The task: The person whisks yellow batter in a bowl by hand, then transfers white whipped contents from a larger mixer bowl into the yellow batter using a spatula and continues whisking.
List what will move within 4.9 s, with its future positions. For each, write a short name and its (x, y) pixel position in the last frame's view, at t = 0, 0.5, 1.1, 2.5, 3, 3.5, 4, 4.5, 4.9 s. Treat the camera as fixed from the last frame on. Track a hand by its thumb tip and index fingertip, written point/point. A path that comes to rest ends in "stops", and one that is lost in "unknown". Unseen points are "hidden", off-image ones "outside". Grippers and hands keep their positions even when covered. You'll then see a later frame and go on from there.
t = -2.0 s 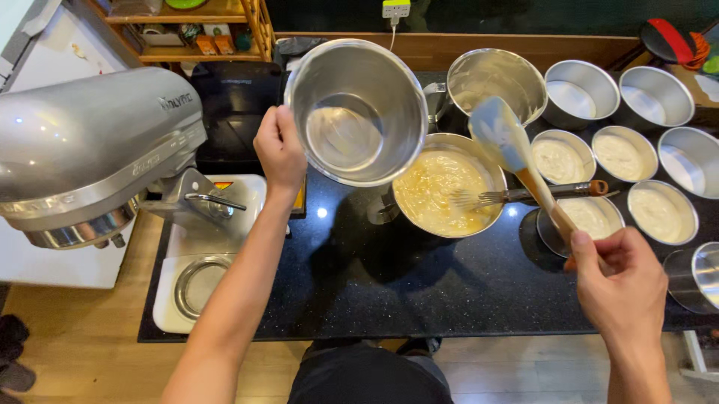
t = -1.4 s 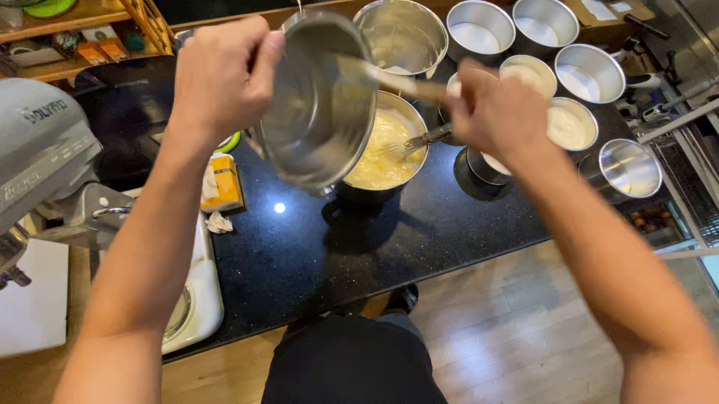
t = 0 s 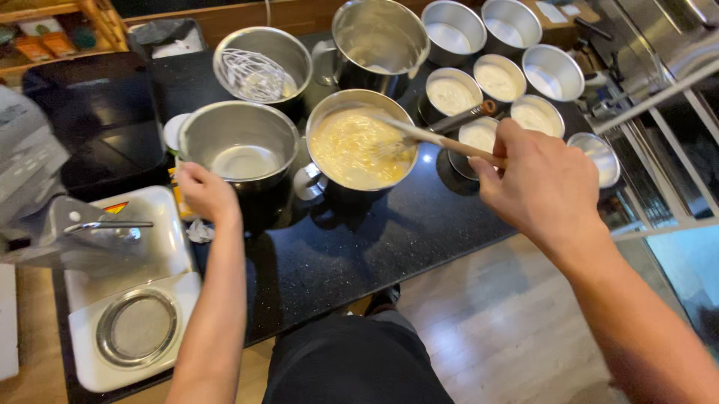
small steel bowl: (238, 146) (264, 145) (244, 144) stops
wooden-handled silicone spatula: (438, 139) (273, 170) (235, 181) stops
handled steel bowl of yellow batter: (362, 143) (362, 143) (362, 143) (362, 143) (362, 143) (362, 143) (361, 138) (381, 160) (396, 166)
hand whisk with brown handle: (442, 126) (442, 126) (442, 126) (442, 126) (442, 126) (449, 114) (427, 77) (467, 116) (452, 106)
left hand: (191, 161)/(203, 170) (216, 177)/(232, 178) (324, 213)/(314, 209) outside unknown
right hand: (472, 167)/(499, 161) (259, 167)/(261, 167) (480, 170)/(487, 170) (101, 316)/(110, 300) (314, 261)/(322, 260) (464, 109)/(464, 110) (430, 36)/(430, 67) (476, 78)/(487, 108) (472, 77)/(476, 104)

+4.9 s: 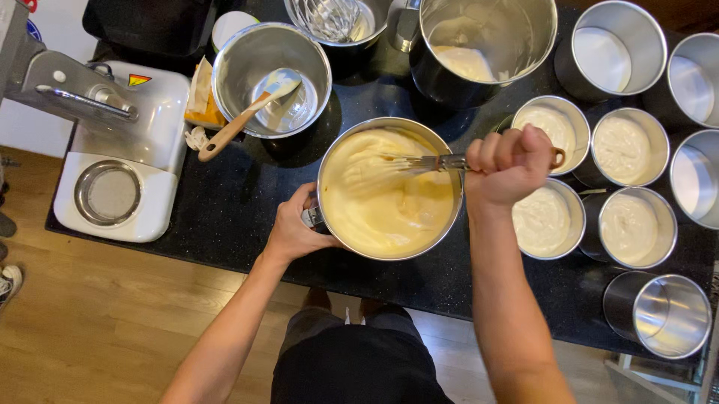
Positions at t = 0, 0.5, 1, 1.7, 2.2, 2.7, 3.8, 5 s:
handled steel bowl of yellow batter: (389, 189) (385, 187) (380, 182) (377, 152) (394, 154) (401, 180) (409, 199) (412, 177)
hand whisk with brown handle: (461, 162) (469, 199) (443, 199) (437, 174) (459, 153) (479, 157) (485, 184) (497, 175)
left hand: (349, 239)/(326, 183) (346, 238)/(321, 184) (347, 234)/(315, 185) (355, 218)/(298, 161) (387, 228)/(329, 179) (416, 252)/(341, 203) (426, 262)/(353, 212) (412, 248)/(363, 210)
right hand: (529, 131)/(517, 167) (537, 153)/(535, 193) (474, 171)/(480, 205) (472, 140)/(473, 172) (507, 129)/(502, 159) (545, 126)/(536, 157) (556, 150)/(551, 180) (571, 135)/(568, 163)

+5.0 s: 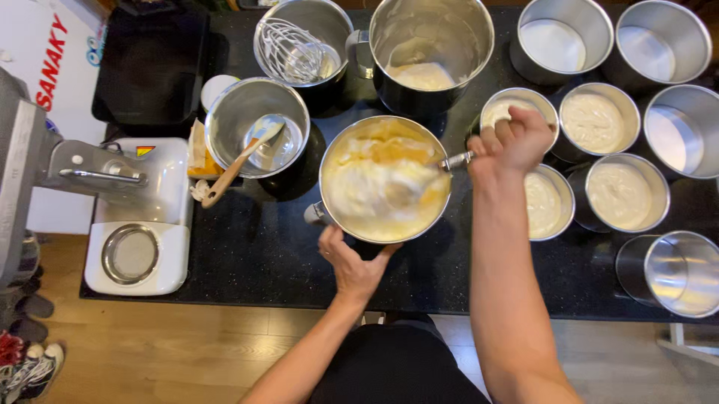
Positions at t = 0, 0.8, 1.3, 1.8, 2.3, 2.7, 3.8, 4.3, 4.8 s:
handled steel bowl of yellow batter: (384, 180) (363, 163) (376, 179) (373, 185) (370, 188) (382, 184) (376, 165) (370, 193) (371, 196)
hand whisk with brown handle: (461, 160) (412, 135) (444, 138) (445, 160) (442, 189) (442, 179) (425, 146) (442, 163) (451, 192)
left hand: (398, 246)/(342, 220) (372, 248)/(346, 231) (407, 243)/(325, 215) (401, 246)/(324, 210) (391, 252)/(322, 200) (381, 245)/(324, 212) (395, 285)/(370, 257) (396, 265)/(313, 223) (385, 259)/(313, 198)
right hand: (515, 109)/(519, 135) (459, 93)/(457, 113) (499, 89)/(501, 120) (492, 103)/(500, 134) (479, 136)/(487, 159) (468, 138)/(464, 157) (460, 108)/(459, 133) (507, 119)/(506, 150) (510, 146)/(510, 177)

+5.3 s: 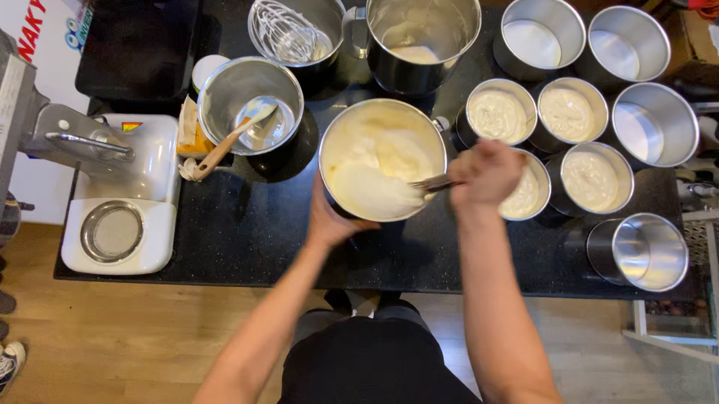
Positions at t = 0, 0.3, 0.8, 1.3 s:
handled steel bowl of yellow batter: (383, 160) (396, 149) (420, 164) (422, 163)
hand whisk with brown handle: (446, 181) (454, 124) (487, 132) (491, 144)
left hand: (379, 220)/(322, 158) (406, 223)/(344, 188) (439, 239)/(368, 203) (447, 236)/(378, 205)
right hand: (485, 139)/(490, 163) (508, 90)/(501, 112) (542, 95)/(539, 122) (548, 92)/(551, 120)

